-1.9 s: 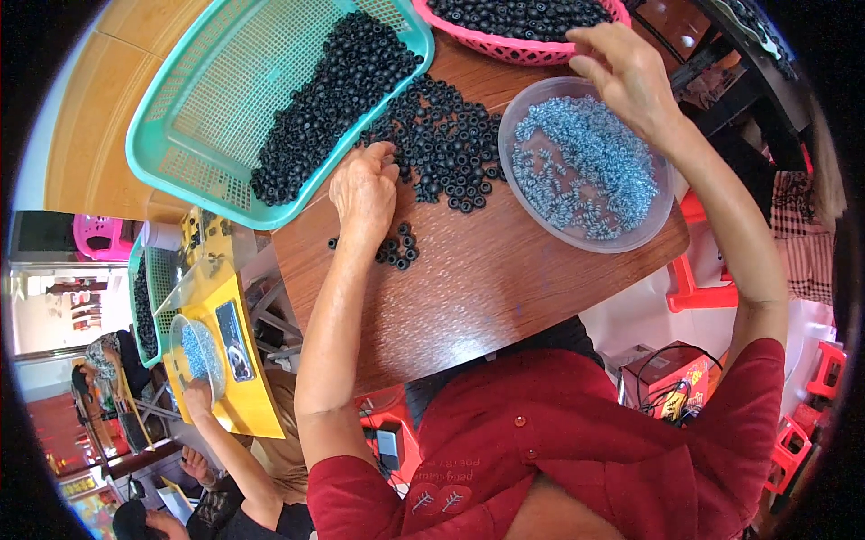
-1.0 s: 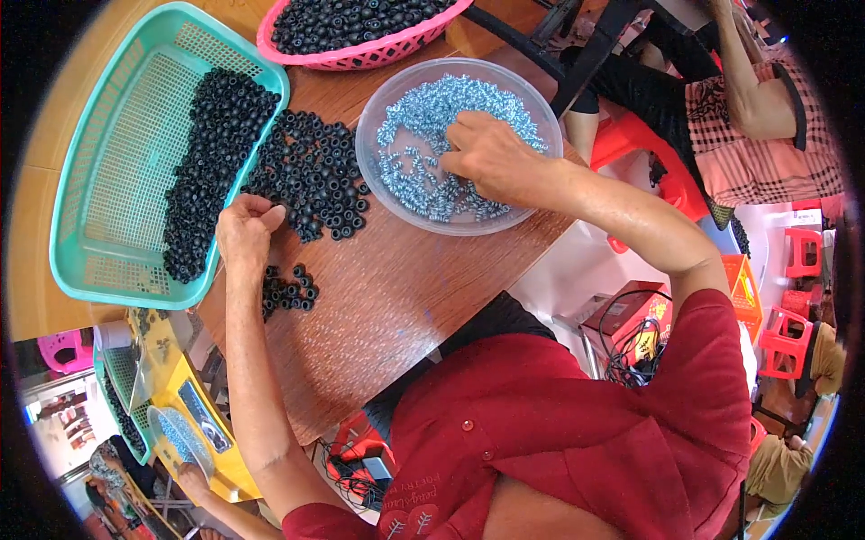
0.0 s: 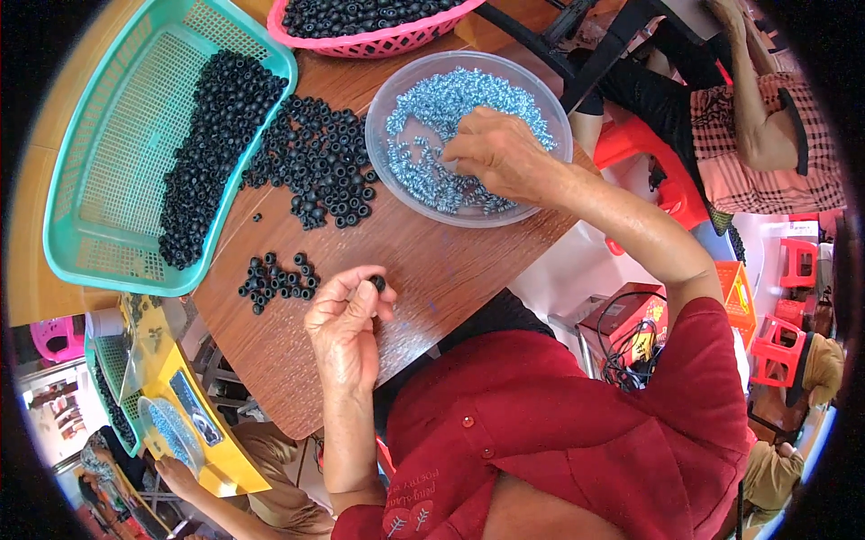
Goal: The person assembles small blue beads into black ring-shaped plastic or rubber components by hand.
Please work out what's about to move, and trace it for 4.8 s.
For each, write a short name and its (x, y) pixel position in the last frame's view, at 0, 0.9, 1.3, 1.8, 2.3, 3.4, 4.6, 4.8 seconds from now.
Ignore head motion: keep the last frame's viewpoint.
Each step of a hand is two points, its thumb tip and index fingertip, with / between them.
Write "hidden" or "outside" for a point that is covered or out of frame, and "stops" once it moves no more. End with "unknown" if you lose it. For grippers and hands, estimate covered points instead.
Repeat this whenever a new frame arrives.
black ring-shaped bead: (377, 283) (390, 280) (395, 279) (397, 282) (409, 260) (355, 276) hidden hidden
small blue metal spring: hidden hidden hidden hidden hidden (361, 255) (349, 238) (342, 246)
right hand: (459, 169)/(453, 159) (448, 167)/(453, 161) (453, 180)/(453, 173) (471, 180)/(462, 172) (444, 199)/(434, 193) (371, 249)/(370, 246) (367, 246)/(358, 236) (398, 223)/(388, 212)

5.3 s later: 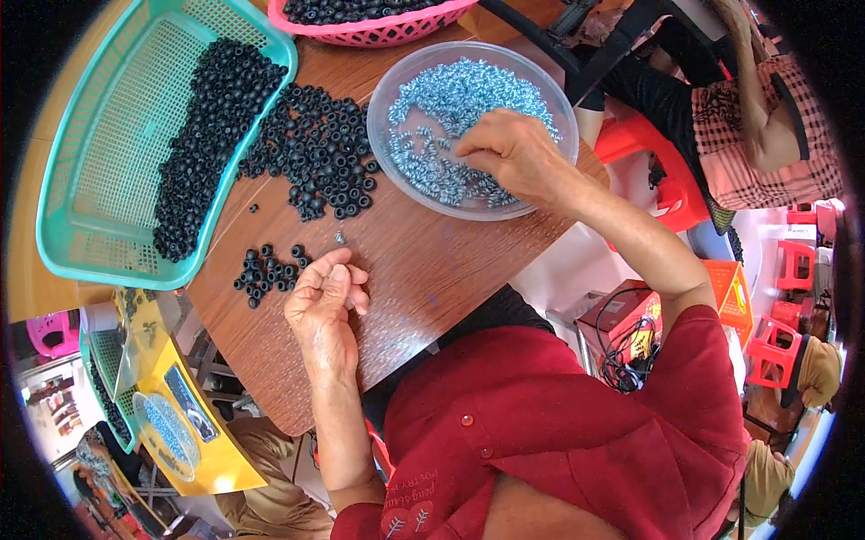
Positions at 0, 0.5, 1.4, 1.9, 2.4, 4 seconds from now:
right hand: (469, 161)/(466, 152) (444, 168)/(435, 161) (429, 150)/(426, 146) (449, 163)/(444, 162) (451, 162)/(448, 160) (450, 173)/(449, 168)

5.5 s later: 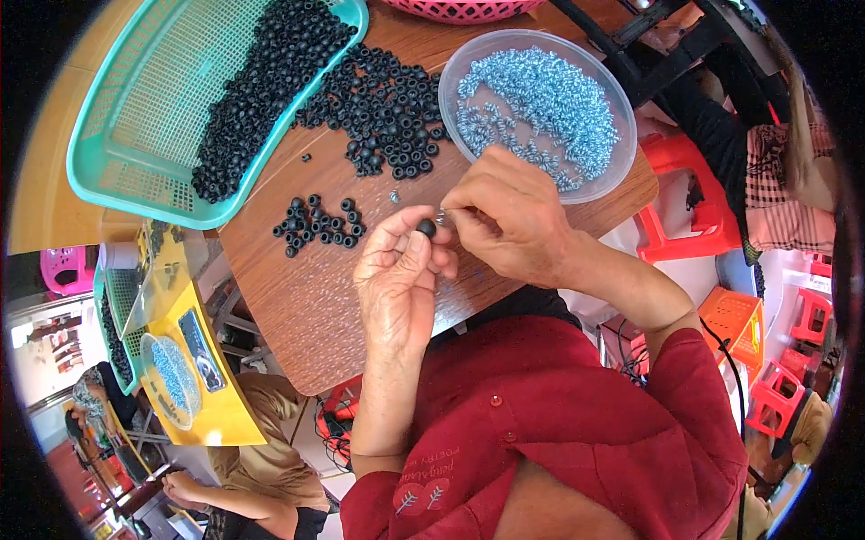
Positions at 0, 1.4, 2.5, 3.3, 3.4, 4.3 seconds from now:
black ring-shaped bead: (426, 228) (418, 229) (419, 241) (400, 263) (400, 264) (392, 265)
left hand: (416, 235)/(420, 214) (407, 236)/(414, 220) (412, 244)/(412, 227) (393, 268)/(399, 254) (394, 268)/(399, 255) (383, 270)/(390, 256)
right hand: (464, 209)/(460, 208) (447, 213)/(444, 211) (458, 273)/(440, 241) (448, 213)/(429, 199) (447, 214)/(428, 200) (354, 187)/(355, 181)

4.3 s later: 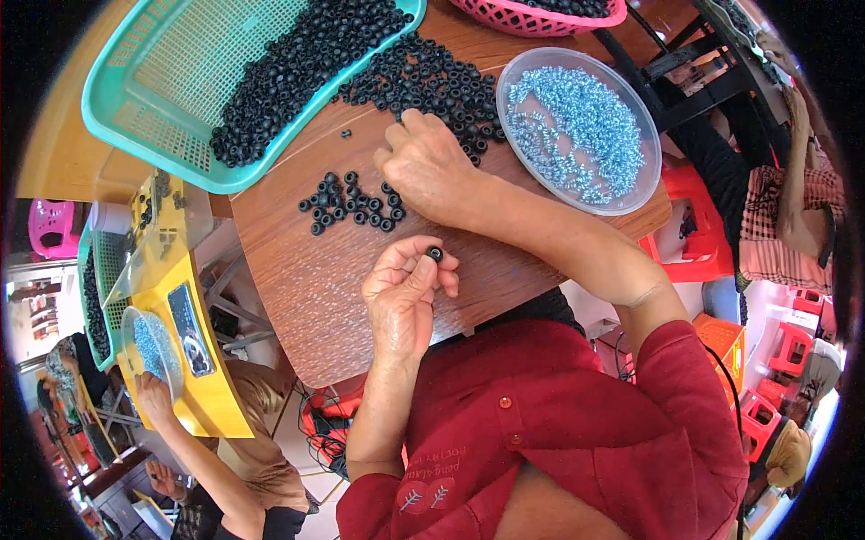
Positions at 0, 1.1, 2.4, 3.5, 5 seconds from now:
black ring-shaped bead: (435, 254) (434, 253) (479, 249) (501, 243) (535, 154)
left hand: (426, 258)/(433, 245) (427, 257)/(431, 243) (475, 256)/(470, 236) (494, 252)/(495, 237) (451, 220)/(435, 204)
right hand: (397, 172)/(399, 165) (389, 170)/(392, 163) (493, 251)/(486, 238) (518, 257)/(510, 230) (535, 171)/(543, 140)

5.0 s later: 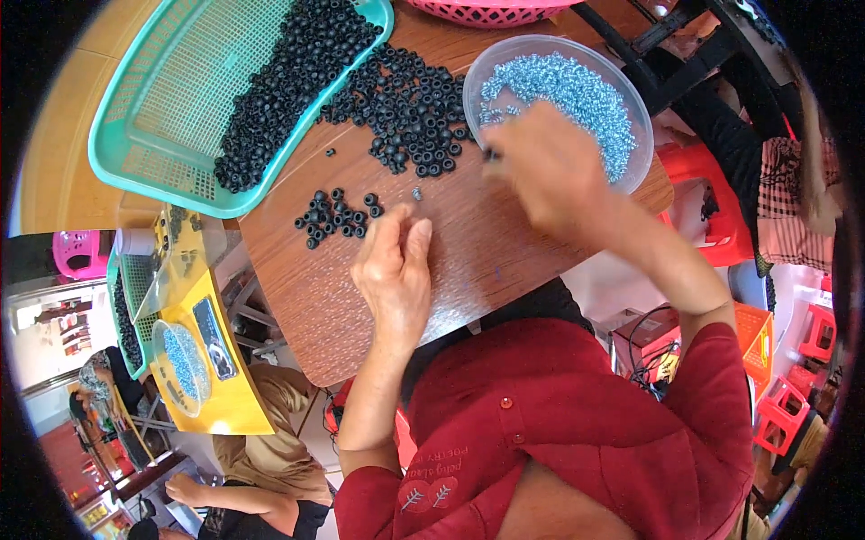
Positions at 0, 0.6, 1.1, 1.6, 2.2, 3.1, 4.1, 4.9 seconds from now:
small blue metal spring: (416, 194) (422, 202) (427, 209) (426, 219) (429, 231) (435, 240) stops
left hand: (424, 228)/(407, 213) (419, 208)/(401, 209) (418, 218)/(412, 215) (420, 224)/(410, 229) (411, 222)/(421, 246) (441, 243)/(426, 240) (431, 245)/(427, 237) (435, 251)/(429, 242)
right hand: (495, 171)/(493, 140) outside (443, 208)/(431, 197) (436, 226)/(430, 217) (439, 226)/(425, 209) (445, 240)/(431, 217) stops

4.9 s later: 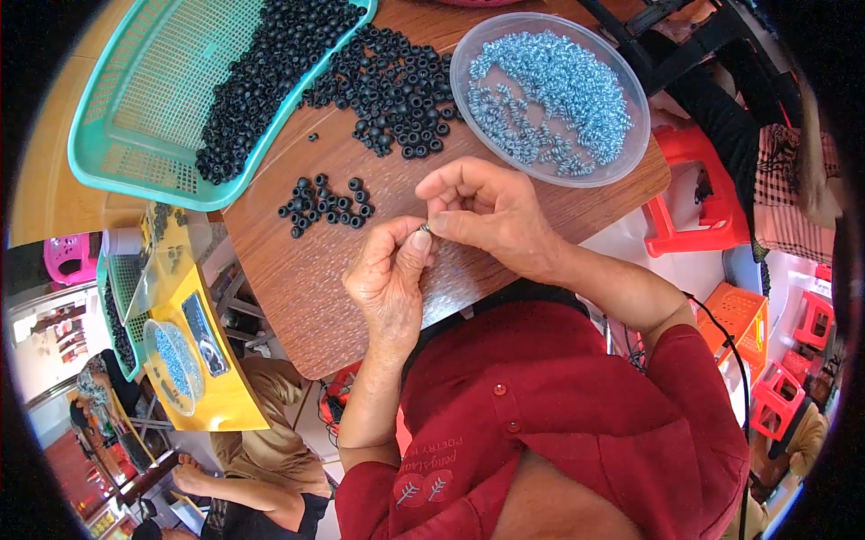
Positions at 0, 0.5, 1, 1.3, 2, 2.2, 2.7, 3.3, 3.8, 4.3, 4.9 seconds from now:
small blue metal spring: (426, 228) (429, 227) (431, 217) (418, 212) (393, 218) (391, 217) (400, 222) (405, 215) (395, 208) (396, 184) (382, 167)
small blue metal spring: hidden hidden hidden hidden hidden hidden hidden (412, 205) (411, 196) (420, 187) (434, 193)
left hand: (425, 235)/(419, 225) (406, 225)/(429, 240) (415, 219)/(429, 231) (400, 214)/(413, 216) (383, 228)/(392, 225) (385, 227)/(392, 221) (405, 229)/(396, 221) (386, 218)/(407, 229) (393, 214)/(395, 206) (394, 196)/(388, 191) (372, 205)/(359, 186)
right hand: (434, 227)/(421, 197) (439, 227)/(425, 193) (440, 215)/(428, 193) (429, 219)/(421, 188) (425, 183)/(408, 161) (409, 163)/(385, 145) (410, 219)/(404, 214) (424, 211)/(416, 199) (424, 197)/(417, 183) (438, 186)/(430, 180) (448, 195)/(444, 183)

